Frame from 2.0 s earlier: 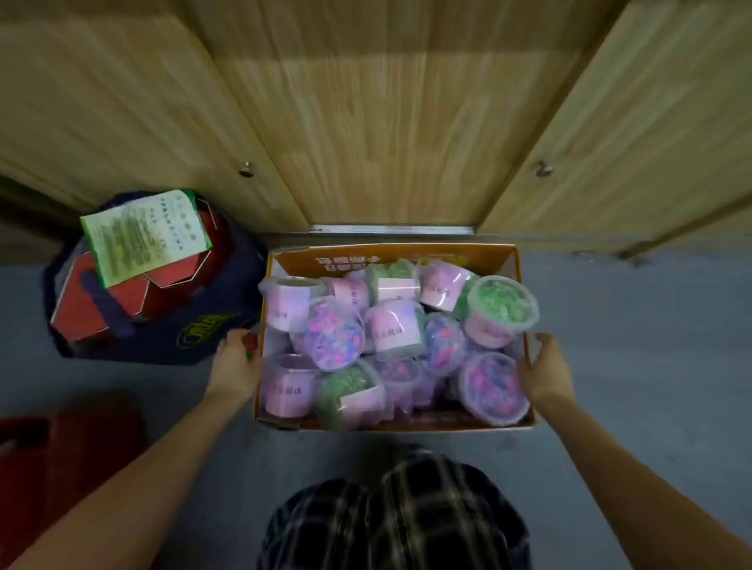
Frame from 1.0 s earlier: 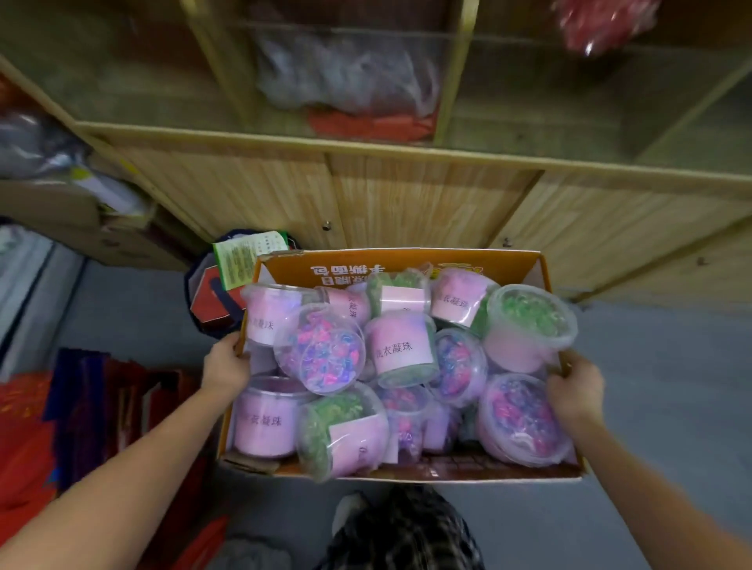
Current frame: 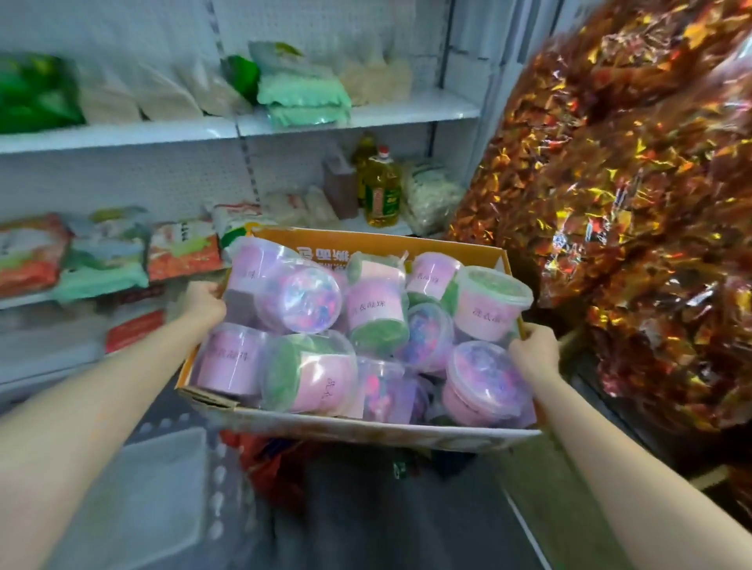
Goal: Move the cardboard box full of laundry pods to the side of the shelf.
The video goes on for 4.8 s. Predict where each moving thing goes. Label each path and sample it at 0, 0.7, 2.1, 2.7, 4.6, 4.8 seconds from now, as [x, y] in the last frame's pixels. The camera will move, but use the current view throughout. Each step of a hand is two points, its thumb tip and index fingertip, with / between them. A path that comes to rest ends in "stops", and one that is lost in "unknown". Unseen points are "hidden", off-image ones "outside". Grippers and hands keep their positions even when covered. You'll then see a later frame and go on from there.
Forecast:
orange cardboard box of laundry pod tubs: [364, 338] outside hidden hidden hidden hidden
pink-labelled tub of purple pods: [231, 360] outside hidden hidden hidden hidden
pink-labelled tub of green pods: [309, 374] outside hidden hidden hidden hidden
clear tub of pink and blue pods: [300, 297] outside hidden hidden hidden hidden
pink-labelled tub of green pods: [377, 315] outside hidden hidden hidden hidden
left hand: [219, 307]/[231, 304] outside unknown
right hand: [517, 345]/[506, 338] [167, 303]/[154, 307] unknown

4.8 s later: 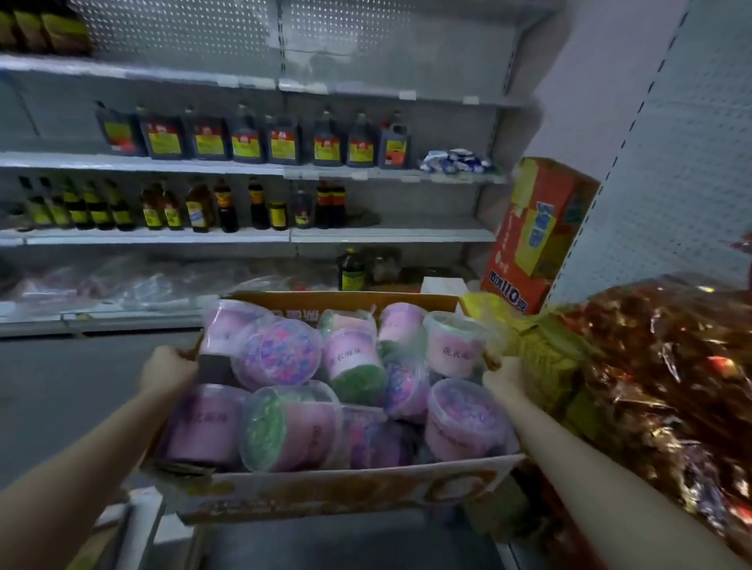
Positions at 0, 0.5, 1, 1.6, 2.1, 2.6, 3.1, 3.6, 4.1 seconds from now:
orange cardboard box of laundry pod tubs: [337, 402] [360, 274] [391, 234] [424, 238] [448, 252] [457, 264] [457, 274] stops
pink-labelled tub of purple pods: [207, 424] [289, 260] [340, 216] [385, 213] [415, 223] [428, 233] [429, 242] stops
pink-labelled tub of green pods: [293, 429] [331, 277] [367, 231] [397, 228] [423, 238] [433, 247] [433, 256] stops
clear tub of pink and blue pods: [278, 354] [331, 236] [372, 203] [413, 210] [442, 224] [453, 236] [453, 246] stops
pink-labelled tub of green pods: [355, 364] [372, 253] [399, 219] [428, 227] [454, 240] [462, 252] [462, 263] stops
left hand: [211, 365]/[203, 369] [301, 232]/[296, 234] [350, 199]/[345, 203] [398, 204]/[400, 205] [430, 216]/[432, 217] [447, 228]/[446, 230] [447, 238]/[447, 240] stops
right hand: [487, 378]/[478, 368] [454, 273]/[448, 273] [457, 240]/[451, 240] [461, 249]/[458, 248] [478, 266]/[488, 269] [478, 280]/[485, 284] [476, 291]/[485, 295] stops

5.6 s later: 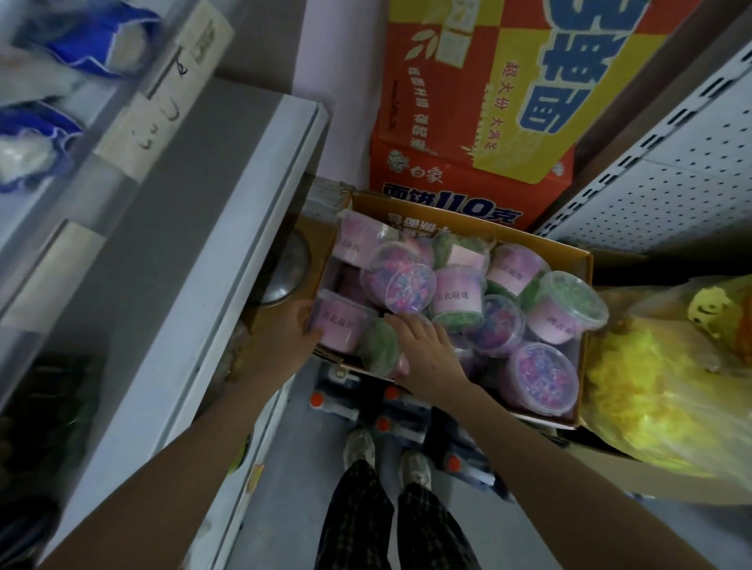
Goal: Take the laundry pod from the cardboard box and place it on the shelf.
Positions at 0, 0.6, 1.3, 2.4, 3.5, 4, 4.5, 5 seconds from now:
pink-labelled tub of purple pods: [341, 322] [356, 318] [341, 303] [295, 242] hidden hidden hidden hidden
pink-labelled tub of green pods: [394, 347] [419, 341] [479, 345] [491, 246] hidden hidden hidden hidden
left hand: [321, 334]/[325, 315] [385, 331]/[324, 292] [368, 319]/[319, 268] [347, 268]/[252, 210] unknown
right hand: [389, 374]/[387, 312] [411, 376]/[428, 312] [467, 360]/[511, 311] [492, 289]/[519, 215] unknown

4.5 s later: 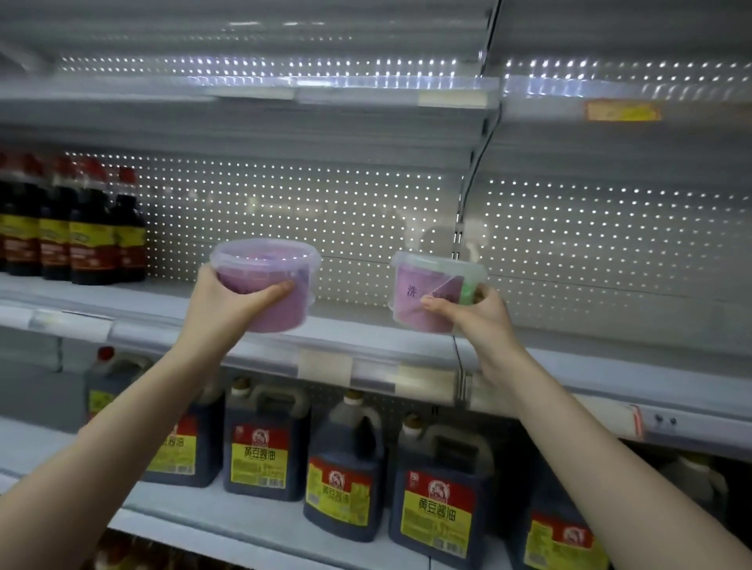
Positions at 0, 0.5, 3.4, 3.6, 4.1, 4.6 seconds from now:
pink-labelled tub of purple pods: [266, 284] [236, 256] [367, 302] stops
pink-labelled tub of green pods: [436, 293] [358, 262] hidden hidden hidden hidden
left hand: [295, 286]/[260, 254] [251, 253]/[229, 230] [377, 305]/[364, 294] [359, 307]/[336, 270] [319, 306]/[325, 282] [386, 422]/[403, 398]
right hand: [419, 300]/[446, 283] [332, 267]/[370, 253] [447, 299]/[450, 291] [444, 299]/[446, 292] [438, 323]/[437, 315] [579, 522]/[580, 488]

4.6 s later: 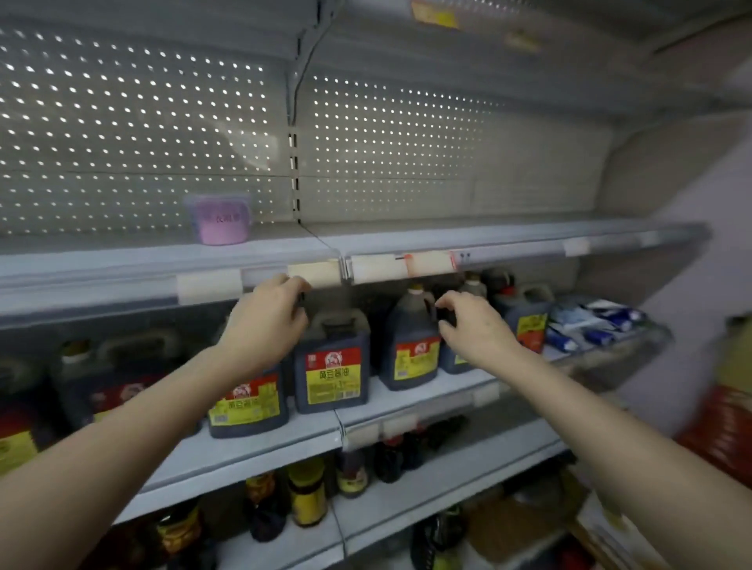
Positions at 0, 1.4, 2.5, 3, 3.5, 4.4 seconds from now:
clear tub of pink and blue pods: hidden [704, 493] [663, 484] [648, 378] [574, 285] [192, 190]
pink-labelled tub of green pods: hidden outside outside [749, 405] [639, 301] [326, 201]
left hand: [301, 306]/[308, 284] [670, 471]/[665, 469] [685, 496]/[642, 459] [664, 388]/[617, 359] [571, 288]/[525, 248] [201, 185]/[149, 136]
right hand: [441, 319]/[436, 303] outside [730, 515]/outside [730, 413]/outside [632, 317]/[663, 277] [319, 216]/[348, 173]

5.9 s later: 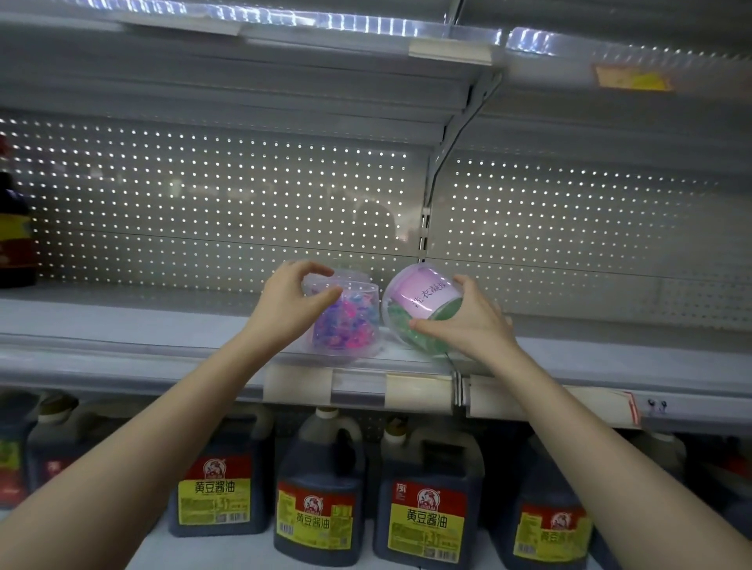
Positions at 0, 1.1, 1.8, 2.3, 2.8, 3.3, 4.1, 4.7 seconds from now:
clear tub of pink and blue pods: [345, 317] [347, 318] [347, 314] [354, 272] [354, 288] [327, 313] [320, 313] [328, 315]
left hand: [338, 284]/[334, 270] [347, 301]/[343, 281] [372, 300]/[336, 255] [359, 249]/[324, 261] [359, 323]/[326, 266] [299, 323]/[289, 307] [264, 274]/[277, 269] [279, 273]/[294, 264]
right hand: [409, 321]/[453, 275] [400, 326]/[441, 290] [415, 314]/[447, 284] [377, 333]/[413, 277] [374, 317]/[378, 281] [375, 323]/[348, 284] [356, 294]/[361, 276] [356, 295]/[355, 282]

